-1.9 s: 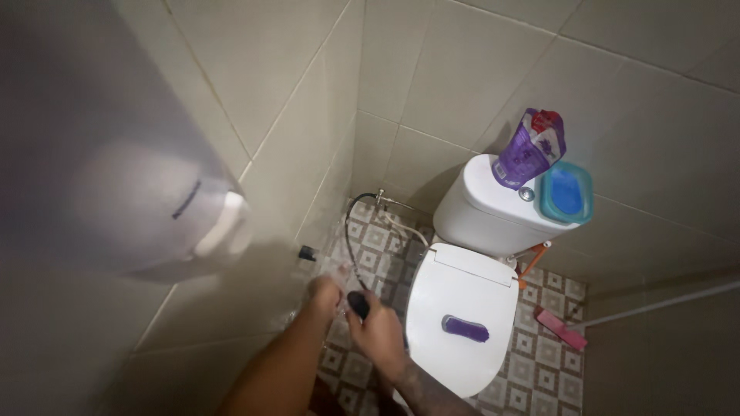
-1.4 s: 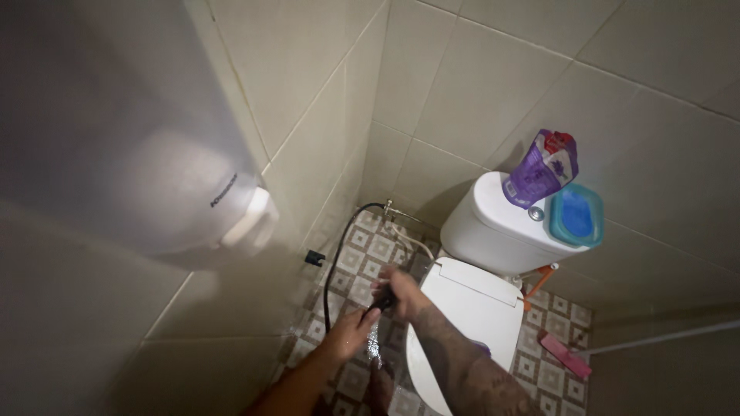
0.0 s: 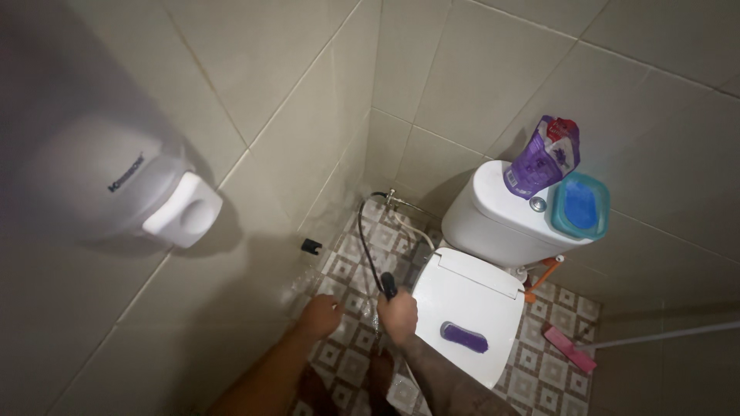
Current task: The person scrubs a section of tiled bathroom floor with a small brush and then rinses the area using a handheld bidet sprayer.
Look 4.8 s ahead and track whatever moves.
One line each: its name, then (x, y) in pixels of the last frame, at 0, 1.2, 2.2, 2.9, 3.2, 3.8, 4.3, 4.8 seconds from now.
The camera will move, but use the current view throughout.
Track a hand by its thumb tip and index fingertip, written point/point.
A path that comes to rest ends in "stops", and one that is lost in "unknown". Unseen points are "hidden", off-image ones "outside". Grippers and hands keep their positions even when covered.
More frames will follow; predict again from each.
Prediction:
black handheld bidet sprayer with hose: (390, 288) (387, 279) (408, 303) (413, 324) (396, 343) (360, 365) (355, 354) (378, 281)
left hand: (342, 304)/(337, 304) (335, 285)/(332, 268) (333, 309)/(329, 294) (327, 325)/(325, 308) (323, 333)/(320, 318) (316, 338)/(312, 322) (316, 334)/(314, 315) (328, 285)/(328, 264)
right hand: (383, 293)/(391, 298) (383, 289)/(393, 293) (399, 305)/(406, 314) (403, 326)/(409, 333) (378, 346)/(391, 352) (366, 378)/(369, 377) (362, 370)/(366, 364) (375, 291)/(383, 291)

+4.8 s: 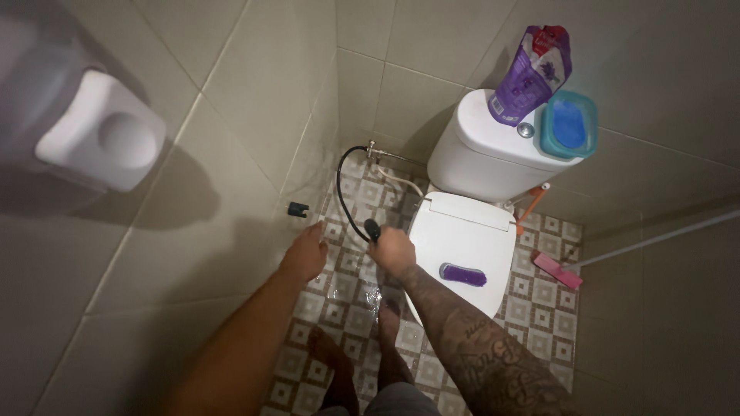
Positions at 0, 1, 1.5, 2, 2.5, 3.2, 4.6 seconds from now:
black handheld bidet sprayer with hose: (373, 231) (381, 285) (376, 298) (382, 287) (410, 300) (440, 369) (415, 397)
left hand: (322, 244)/(319, 222) (321, 269)/(317, 252) (321, 276)/(318, 259) (308, 299)/(298, 281) (335, 367)/(316, 354) outside outside
right hand: (372, 241)/(380, 240) (377, 295)/(386, 294) (381, 312)/(384, 305) (391, 294)/(394, 286) (424, 298)/(419, 293) (454, 365)/(444, 361) (426, 392)/(418, 386)

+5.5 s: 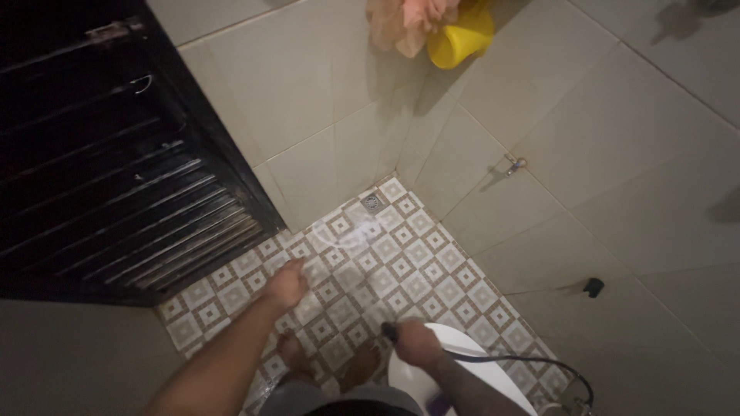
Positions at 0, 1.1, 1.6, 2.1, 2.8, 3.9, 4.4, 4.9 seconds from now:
black handheld bidet sprayer with hose: (391, 333) (392, 358) (434, 346) (407, 364) (368, 383) (331, 377) stops
left hand: (303, 277)/(303, 257) (257, 305)/(259, 283) (246, 314)/(250, 292) (240, 320)/(240, 294) (236, 374)/(224, 354) outside outside outside/(236, 413)
right hand: (398, 340)/(399, 336) (394, 369)/(400, 364) (430, 359)/(439, 352) (410, 377)/(414, 368) (373, 390)/(375, 381) (336, 386)/(339, 386) stops

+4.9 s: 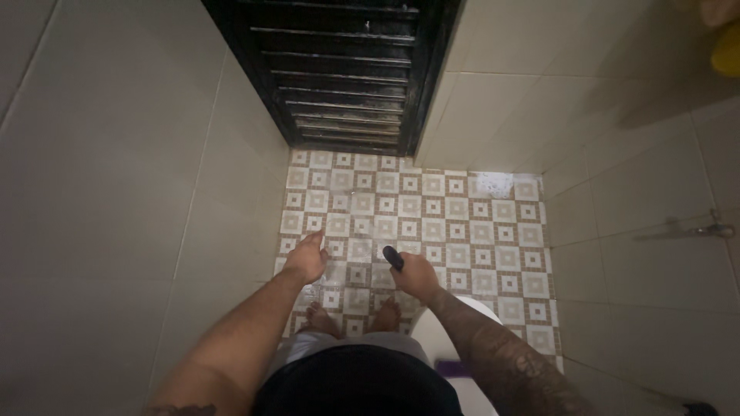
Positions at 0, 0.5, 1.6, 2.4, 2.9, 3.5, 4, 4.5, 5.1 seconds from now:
black handheld bidet sprayer with hose: (394, 259) (408, 253) (406, 260) (416, 249) (468, 252) (512, 273) (509, 249) (512, 405) (453, 359)
left hand: (324, 250)/(319, 230) (330, 245)/(326, 226) (328, 245)/(326, 225) (324, 247)/(320, 228) (363, 221)/(366, 206) (426, 170)/(434, 160) (406, 186)/(416, 172) (553, 287)/(571, 296) (600, 354)/(602, 380)
right hand: (394, 267)/(399, 265) (406, 263)/(411, 261) (407, 271)/(410, 272) (414, 261)/(419, 260) (465, 260)/(469, 261) (504, 276)/(508, 281) (499, 247)/(500, 257) (519, 391)/(506, 387) (465, 363)/(464, 356)

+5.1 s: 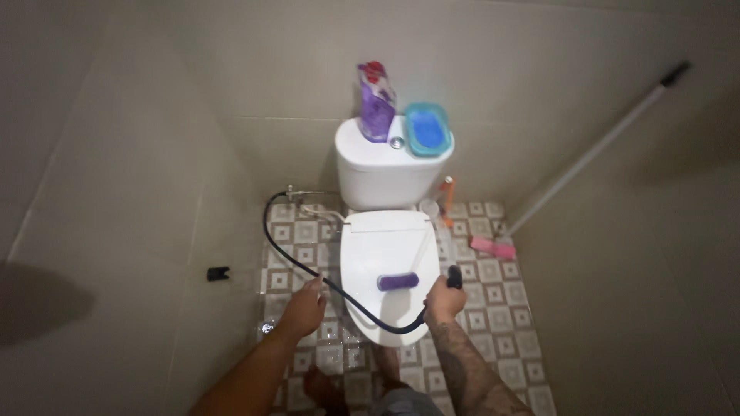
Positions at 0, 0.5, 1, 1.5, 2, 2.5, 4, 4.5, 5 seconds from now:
black handheld bidet sprayer with hose: (454, 280) (499, 318) (517, 303) (504, 255) (486, 266) (489, 298) (465, 284) (493, 254) (468, 250)
left hand: (323, 297)/(319, 275) (391, 286)/(391, 267) (430, 274)/(430, 256) (427, 233)/(432, 217) (418, 233)/(424, 217) (421, 245)/(427, 231) (412, 251)/(419, 237) (426, 226)/(431, 211) (401, 219)/(406, 204)
right hand: (444, 277)/(441, 283) (489, 309)/(482, 313) (507, 295)/(501, 298) (495, 249)/(488, 256) (478, 261)/(472, 268) (478, 291)/(471, 299) (456, 279)/(452, 285) (482, 248)/(478, 257) (459, 247)/(452, 255)

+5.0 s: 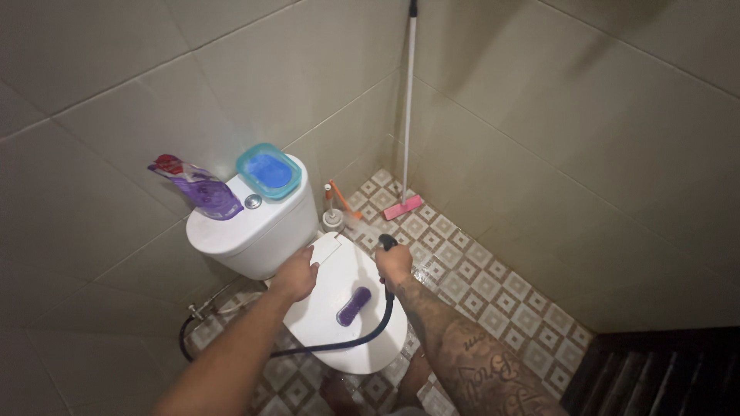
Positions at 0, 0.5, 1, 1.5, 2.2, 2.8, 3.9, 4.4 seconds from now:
black handheld bidet sprayer with hose: (387, 244) (378, 248) (398, 239) (415, 238) (441, 266) (439, 289) (460, 304) (448, 328)
left hand: (315, 264)/(309, 247) (314, 270)/(308, 254) (323, 268)/(317, 252) (342, 252)/(338, 234) (358, 265)/(356, 248) (363, 272)/(362, 255) (370, 275)/(370, 257) (381, 288)/(382, 271)
right hand: (378, 247)/(379, 258) (368, 253)/(370, 261) (387, 243)/(389, 254) (404, 241)/(406, 250) (429, 268)/(430, 275) (430, 291)/(428, 301) (449, 302)/(450, 310) (439, 328)/(436, 336)

